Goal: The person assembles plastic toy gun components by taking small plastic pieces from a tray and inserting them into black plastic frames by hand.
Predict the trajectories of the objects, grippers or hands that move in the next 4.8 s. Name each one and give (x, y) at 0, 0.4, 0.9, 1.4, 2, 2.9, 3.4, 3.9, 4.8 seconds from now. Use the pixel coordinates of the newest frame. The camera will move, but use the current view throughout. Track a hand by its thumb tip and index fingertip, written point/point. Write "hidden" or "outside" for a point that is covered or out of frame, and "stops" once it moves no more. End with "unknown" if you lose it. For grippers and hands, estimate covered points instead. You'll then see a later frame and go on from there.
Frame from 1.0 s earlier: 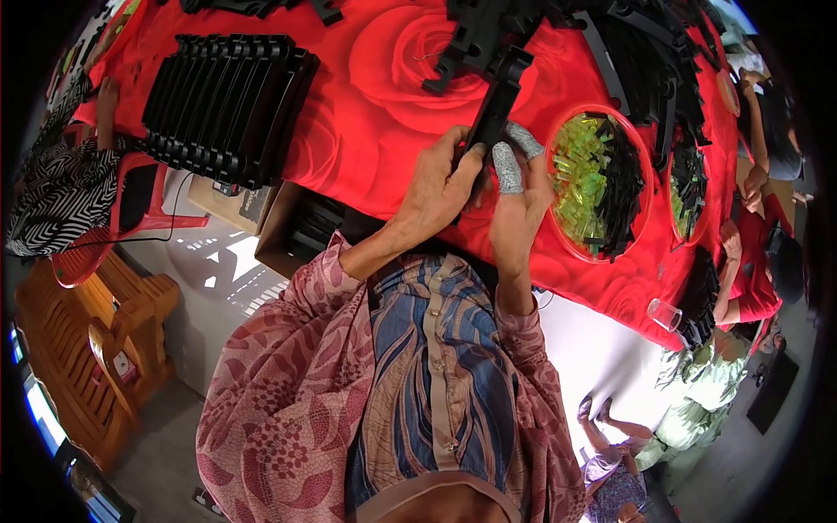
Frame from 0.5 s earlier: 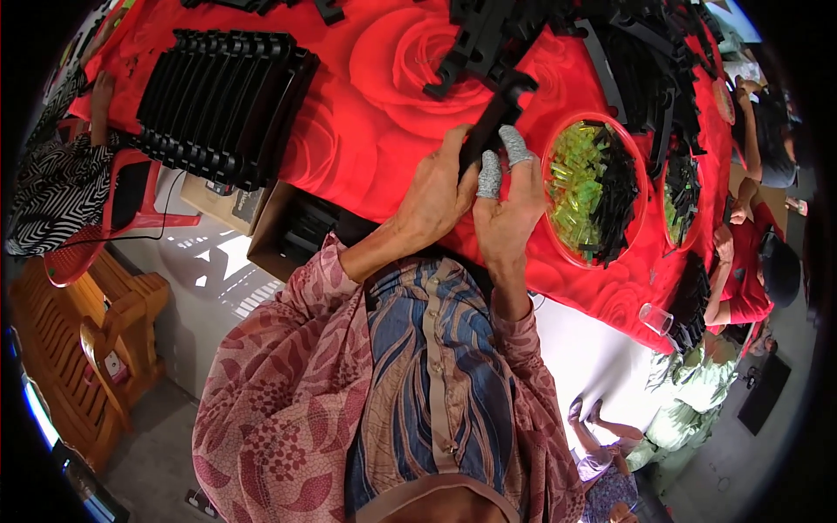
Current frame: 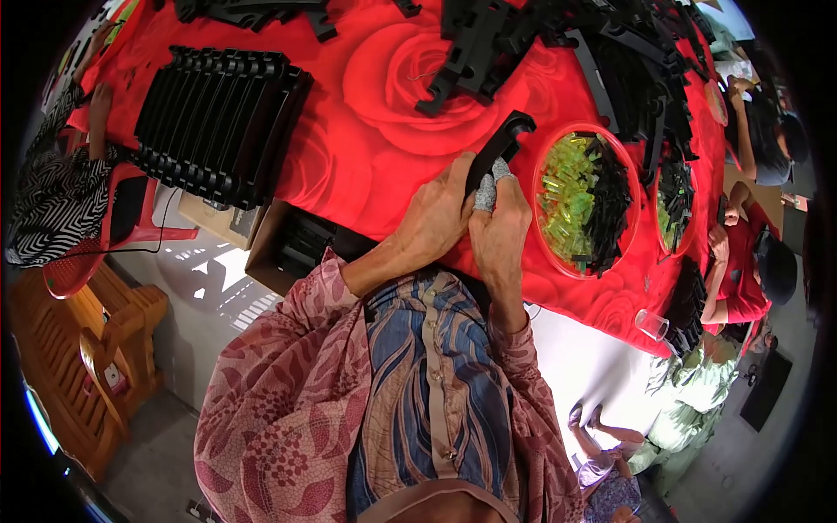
long black plastic toy gun frame: (492, 154) (487, 166) (497, 165) (475, 164) (473, 163) (473, 170) (480, 179) (480, 174) (473, 156)
left hand: (469, 194)/(469, 153) (476, 202)/(474, 170) (488, 204)/(479, 164) (451, 159)/(487, 169) (452, 158)/(488, 167) (451, 166)/(474, 176) (463, 208)/(459, 185) (461, 202)/(459, 178) (457, 182)/(453, 157)
right hand: (486, 193)/(495, 174) (493, 204)/(492, 189) (508, 190)/(510, 166) (519, 198)/(528, 180) (517, 201)/(527, 198) (511, 193)/(527, 179) (490, 200)/(509, 178) (490, 207)/(497, 190) (463, 178)/(473, 174)

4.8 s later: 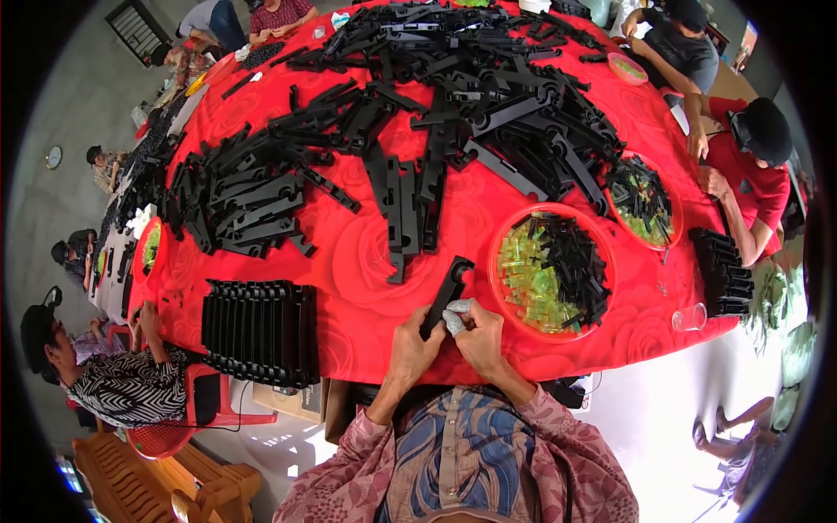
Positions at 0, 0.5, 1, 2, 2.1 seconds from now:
long black plastic toy gun frame: (445, 295) (456, 304) (420, 333) (443, 337) (443, 337)
left hand: (442, 321)/(432, 303) (444, 322)/(452, 318) (444, 343)/(436, 323) (459, 360)/(453, 311) (459, 360)/(452, 311)
right hand: (445, 315)/(451, 308) (463, 316)/(470, 302) (470, 320)/(472, 298) (456, 324)/(452, 313) (456, 324)/(451, 313)

